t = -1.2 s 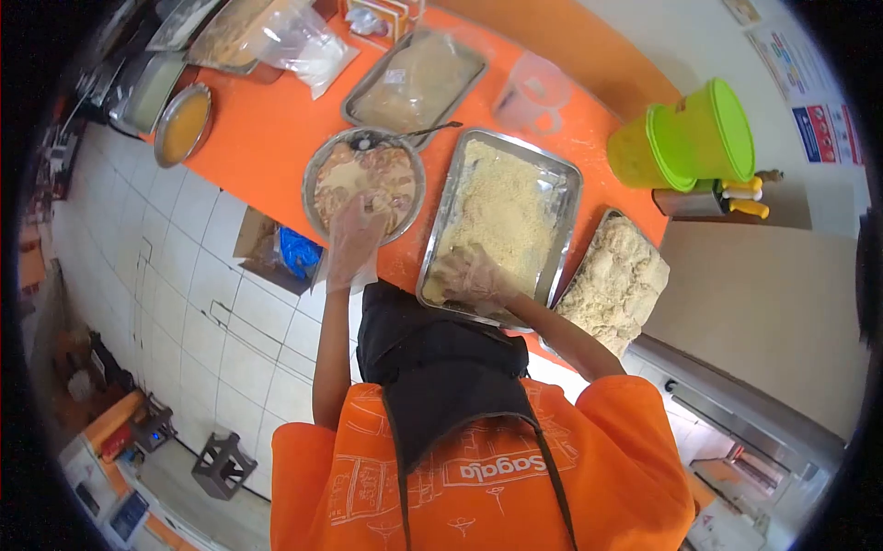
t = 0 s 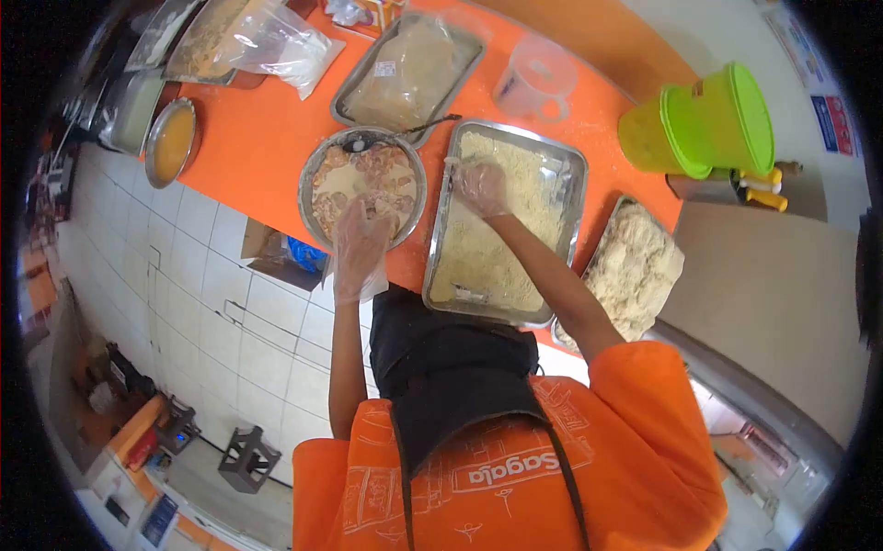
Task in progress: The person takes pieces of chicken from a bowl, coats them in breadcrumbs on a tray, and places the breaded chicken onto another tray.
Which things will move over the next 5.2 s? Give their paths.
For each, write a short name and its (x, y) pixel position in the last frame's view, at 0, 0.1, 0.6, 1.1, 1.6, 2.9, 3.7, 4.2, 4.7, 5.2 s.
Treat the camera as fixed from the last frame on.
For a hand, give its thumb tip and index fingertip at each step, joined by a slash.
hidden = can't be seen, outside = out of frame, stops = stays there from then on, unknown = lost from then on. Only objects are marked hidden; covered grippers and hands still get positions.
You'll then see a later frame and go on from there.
breadcrumb-coated chicken piece: hidden hidden hidden hidden (502, 194) (498, 210) (501, 241) (502, 261) (528, 236) hidden
left hand: (385, 216)/(382, 206) (386, 218)/(384, 205) (390, 213)/(371, 191) (386, 221)/(370, 201) (383, 220)/(362, 204) (396, 213)/(385, 190) (392, 237)/(382, 223) (388, 234)/(373, 214) stops
right hand: (459, 171)/(467, 173) (465, 169)/(472, 170) (474, 279)/(471, 259) (451, 257)/(454, 248) (483, 184)/(490, 167) (478, 220)/(477, 194) (470, 288)/(466, 274) (500, 244)/(491, 254) (534, 211)/(515, 215) (560, 196)/(525, 187)

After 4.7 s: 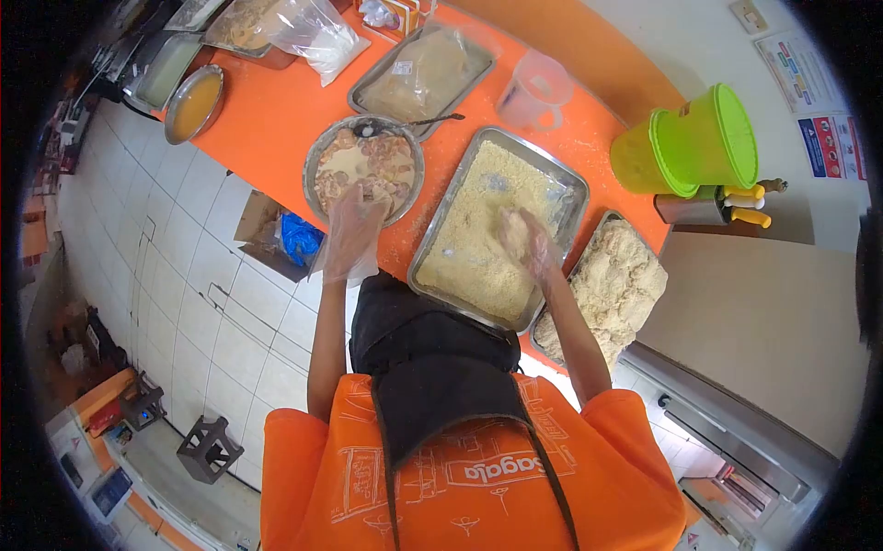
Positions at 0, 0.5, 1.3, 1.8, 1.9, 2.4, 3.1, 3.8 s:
breadcrumb-coated chicken piece: (515, 234) hidden hidden (493, 228) (491, 219) (492, 214) (493, 206) (482, 218)
left hand: (382, 203)/(368, 191) (382, 201)/(370, 186) (382, 203)/(371, 192) (385, 211)/(387, 204) (383, 208)/(375, 194) (378, 212)/(372, 202) (386, 196)/(376, 185) (393, 209)/(388, 188)
right hand: (522, 209)/(504, 212) (547, 190)/(516, 183) (447, 275)/(451, 261) (478, 228)/(485, 211) (472, 217)/(478, 194) (458, 197)/(470, 197) (482, 196)/(489, 170) (460, 218)/(465, 189)

